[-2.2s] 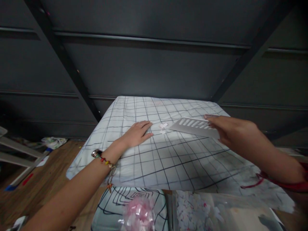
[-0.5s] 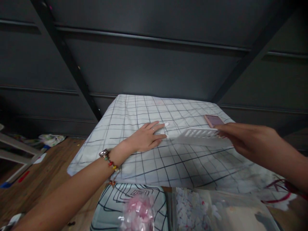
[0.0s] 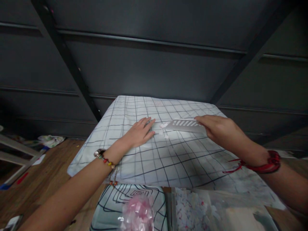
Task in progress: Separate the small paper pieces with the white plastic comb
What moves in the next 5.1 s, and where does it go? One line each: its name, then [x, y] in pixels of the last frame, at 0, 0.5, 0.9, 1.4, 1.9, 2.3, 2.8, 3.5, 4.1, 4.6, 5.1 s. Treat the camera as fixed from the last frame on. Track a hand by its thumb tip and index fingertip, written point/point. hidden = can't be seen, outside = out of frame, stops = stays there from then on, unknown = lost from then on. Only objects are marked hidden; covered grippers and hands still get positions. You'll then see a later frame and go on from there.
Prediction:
white slotted plastic comb: [185, 126] [181, 123] [183, 122] [182, 123] [182, 125] [182, 125] [181, 122] [179, 123] [176, 123] [181, 123] [183, 120]
right hand: [206, 123]/[194, 121] [202, 121]/[188, 118] [204, 121]/[190, 117] [206, 122]/[191, 120] [202, 123]/[189, 120] [204, 123]/[190, 122] [201, 120]/[188, 118] [199, 121]/[185, 118] [198, 121]/[183, 118] [203, 122]/[189, 118] [201, 120]/[189, 116]

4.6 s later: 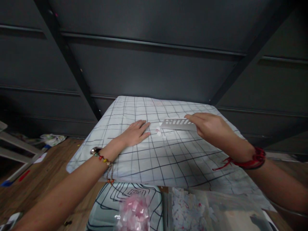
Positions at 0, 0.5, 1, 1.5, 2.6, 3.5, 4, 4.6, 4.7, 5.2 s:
white slotted plastic comb: [178, 124] [180, 120] [182, 124] [184, 121] [185, 120] [188, 117] [183, 118] [182, 121] [180, 122] [183, 125]
small white paper scraps: [160, 130] [162, 130] [162, 129] [163, 126] [165, 123] [166, 121] [164, 121] [162, 124] stops
right hand: [200, 123]/[186, 119] [198, 121]/[186, 117] [202, 123]/[188, 120] [204, 121]/[192, 117] [204, 119]/[190, 116] [208, 117]/[195, 112] [200, 119]/[189, 115] [200, 121]/[188, 115] [202, 121]/[188, 117] [202, 122]/[188, 119]

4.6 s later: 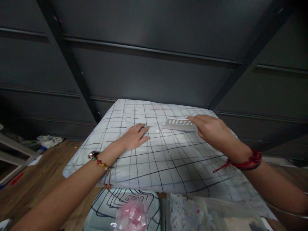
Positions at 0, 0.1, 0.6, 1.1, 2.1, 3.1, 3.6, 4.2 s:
white slotted plastic comb: [180, 125] [179, 126] [182, 130] [175, 123] [181, 123] [191, 126] [188, 129] [179, 138]
small white paper scraps: [161, 128] [160, 129] [162, 130] [161, 126] [166, 124] [167, 125] [168, 125] [169, 127]
right hand: [199, 126]/[186, 120] [200, 127]/[187, 122] [200, 127]/[187, 124] [193, 123]/[182, 120] [198, 124]/[187, 120] [210, 127]/[198, 122] [206, 130]/[195, 126] [200, 137]/[186, 134]

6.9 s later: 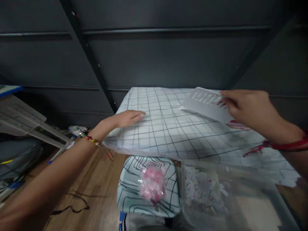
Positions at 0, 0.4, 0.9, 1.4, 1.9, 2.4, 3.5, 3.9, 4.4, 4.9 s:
white slotted plastic comb: [208, 105] [205, 106] [209, 101] [202, 100] [200, 101] [202, 104] [196, 106] [202, 103] [199, 106] [197, 107]
small white paper scraps: [181, 108] [181, 108] [181, 108] [182, 109] [182, 108] [182, 109] [182, 113] [182, 111] [182, 112] [181, 115]
left hand: [143, 118]/[146, 117] [166, 111]/[168, 110] [166, 113]/[168, 110] stops
right hand: [224, 99]/[217, 98] [221, 102]/[211, 98] [227, 99]/[216, 96] [219, 95]/[207, 95] [222, 98]/[207, 98] [227, 100]/[211, 101] [221, 104]/[205, 103] [224, 100]/[211, 99] [221, 102]/[206, 102] [220, 103]/[204, 101]

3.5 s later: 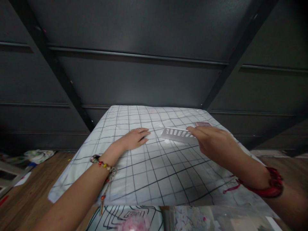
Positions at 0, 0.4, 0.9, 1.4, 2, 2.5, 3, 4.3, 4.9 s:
white slotted plastic comb: [180, 135] [185, 132] [182, 135] [180, 136] [180, 135] [180, 139] [182, 148] [181, 186] outside
left hand: [148, 139]/[150, 134] [148, 139]/[151, 134] [148, 140]/[151, 134] [148, 140]/[151, 134] [148, 140]/[151, 134] [150, 143]/[150, 134] [143, 157]/[146, 142] [113, 187]/[123, 166] [113, 188]/[123, 166]
right hand: [204, 135]/[188, 132] [206, 131]/[193, 128] [203, 133]/[189, 130] [203, 133]/[187, 130] [202, 133]/[187, 130] [205, 140]/[188, 136] [208, 151]/[189, 145] [208, 195]/[185, 186] outside

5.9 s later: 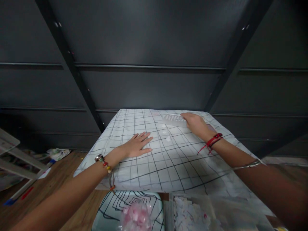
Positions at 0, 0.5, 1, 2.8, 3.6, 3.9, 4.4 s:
white slotted plastic comb: [173, 119] [182, 132] [181, 138] hidden [182, 140] [182, 145] [186, 148]
small white paper scraps: [167, 136] [168, 139] [167, 144] hidden hidden hidden hidden
left hand: [151, 151]/[153, 139] [151, 151]/[152, 139] [151, 151]/[152, 139] [175, 194]/[176, 160] [145, 167]/[146, 147] [153, 162]/[153, 143] outside/[187, 221]
right hand: [188, 121]/[179, 117] [196, 128]/[184, 127] [198, 133]/[185, 133] unknown

